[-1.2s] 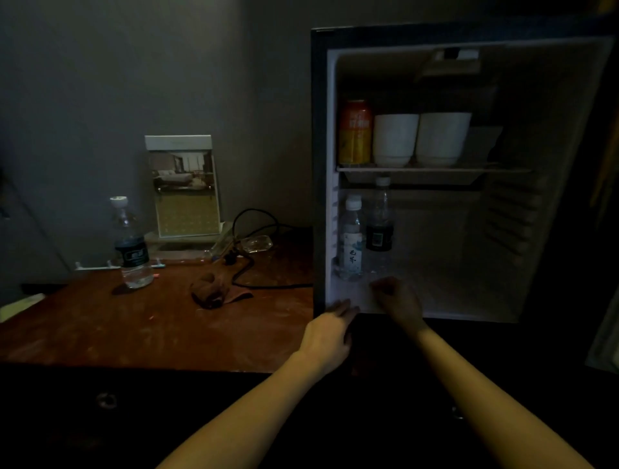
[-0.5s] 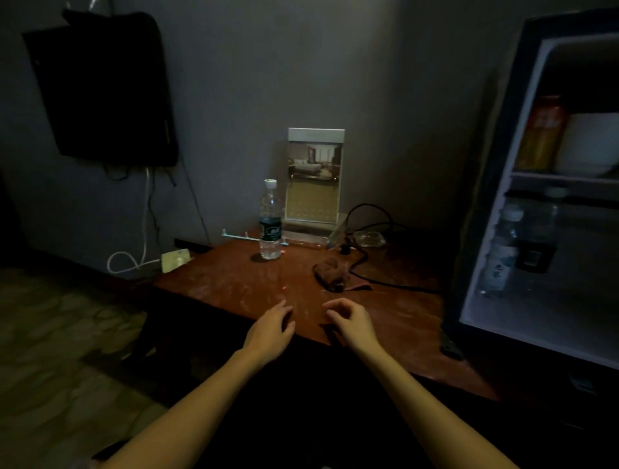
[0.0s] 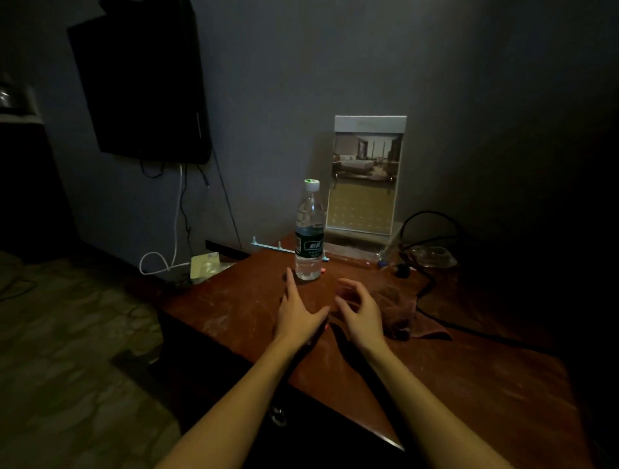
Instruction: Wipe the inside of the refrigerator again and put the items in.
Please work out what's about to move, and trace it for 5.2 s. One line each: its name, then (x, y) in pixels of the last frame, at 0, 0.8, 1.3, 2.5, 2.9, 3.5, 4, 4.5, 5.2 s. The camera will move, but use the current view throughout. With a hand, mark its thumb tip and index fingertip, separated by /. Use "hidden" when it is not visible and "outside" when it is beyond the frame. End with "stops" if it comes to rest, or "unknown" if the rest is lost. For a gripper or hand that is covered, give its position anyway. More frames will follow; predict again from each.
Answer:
clear water bottle with dark green label: (309, 232) (317, 237) (339, 253) (453, 334) outside outside outside outside outside
left hand: (329, 305)/(283, 268) (336, 263)/(305, 247) (349, 280)/(336, 261) (458, 349)/(421, 314) outside outside outside outside outside
right hand: (336, 299)/(337, 281) (340, 270)/(351, 259) (352, 263)/(358, 251) (438, 324)/(432, 311) outside outside outside outside outside

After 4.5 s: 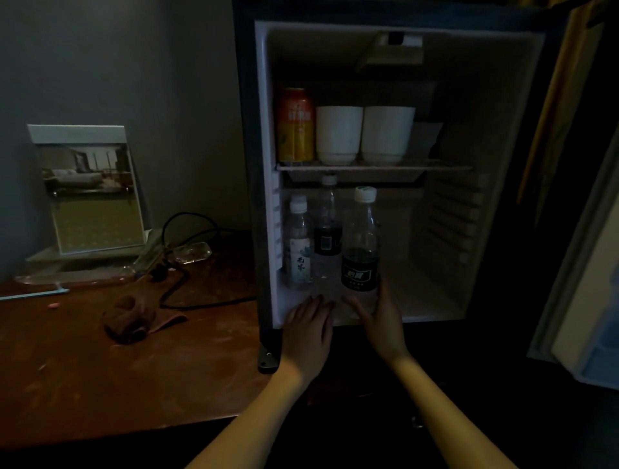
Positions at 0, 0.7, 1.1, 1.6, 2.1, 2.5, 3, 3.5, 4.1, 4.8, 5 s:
clear water bottle with dark green label: (361, 253) (357, 228) (355, 226) (358, 226) (358, 226) (358, 226) (358, 226) (358, 226) hidden hidden hidden
black mini fridge door: (585, 237) (585, 237) (585, 237) (585, 237) (585, 237) outside outside hidden outside (414, 202) (411, 201)
left hand: (329, 319)/(331, 310) (328, 317)/(332, 310) (329, 318)/(332, 311) (337, 329)/(345, 301) outside outside outside outside outside/(329, 422) (266, 292)/(245, 246) (265, 288)/(247, 244)
right hand: (344, 298)/(368, 270) (347, 265)/(363, 244) (351, 245)/(357, 239) (401, 286)/(410, 258) outside outside unknown

